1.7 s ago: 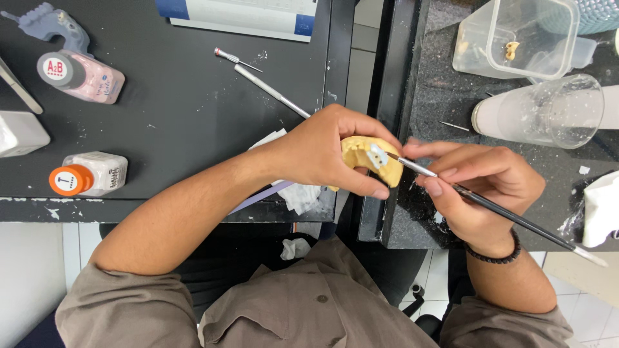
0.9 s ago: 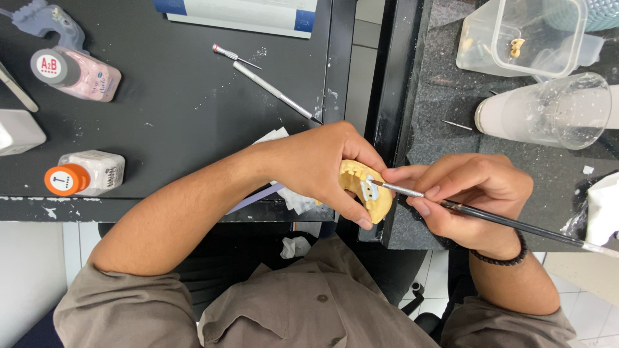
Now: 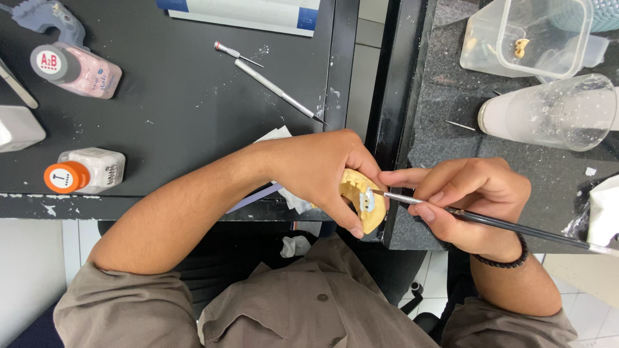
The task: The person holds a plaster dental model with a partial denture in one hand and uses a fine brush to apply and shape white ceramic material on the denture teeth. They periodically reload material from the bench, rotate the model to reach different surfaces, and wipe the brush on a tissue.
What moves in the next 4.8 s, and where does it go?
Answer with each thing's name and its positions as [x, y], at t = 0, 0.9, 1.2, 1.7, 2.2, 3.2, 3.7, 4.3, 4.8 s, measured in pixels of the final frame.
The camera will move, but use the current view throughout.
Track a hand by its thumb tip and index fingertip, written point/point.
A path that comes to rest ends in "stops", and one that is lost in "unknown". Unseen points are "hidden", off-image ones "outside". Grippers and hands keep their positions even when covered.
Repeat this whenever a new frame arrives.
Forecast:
yellow plaster dental model with denture: [365, 200] [372, 122] [294, 65] [259, 47] [255, 55] [358, 115] [387, 77] [366, 109] [379, 83]
fine black-handled brush: [495, 222] outside outside [478, 209] [304, 248] [463, 195] [492, 166] [430, 168] [432, 156]
left hand: [355, 235]/[378, 213] [387, 169]/[404, 118] [236, 24]/[330, 27] [201, 17]/[277, 19] [204, 11]/[267, 49] [336, 60]/[398, 100] [387, 120]/[382, 35] [378, 136]/[340, 78] [393, 127]/[360, 26]
right hand: [424, 198]/[437, 201] [579, 184]/[590, 183] outside/[618, 157] [436, 238]/[443, 236] [288, 232]/[293, 225] [421, 137]/[435, 127] [459, 117]/[467, 103] [373, 140]/[404, 104] [397, 124]/[426, 90]

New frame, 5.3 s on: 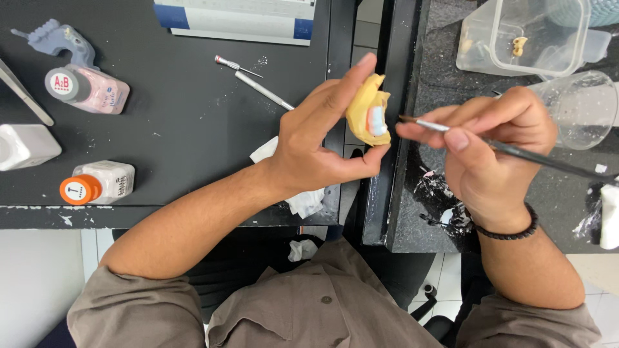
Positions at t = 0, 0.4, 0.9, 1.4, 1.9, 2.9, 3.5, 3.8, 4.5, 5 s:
fine black-handled brush: [513, 151] [500, 162] stops
left hand: [380, 139]/[365, 61] [373, 139]/[372, 68] [372, 140]/[372, 73] [372, 140]/[372, 73] [372, 141]/[372, 74] [371, 144]/[372, 76] [371, 145]/[370, 76] [373, 146]/[375, 75] stops
right hand: [453, 128]/[472, 127] [437, 136]/[455, 140] [432, 137]/[451, 143] [433, 138]/[452, 141] [433, 137]/[452, 141] [433, 137]/[451, 142] [434, 138]/[452, 139] [435, 138]/[451, 141] stops

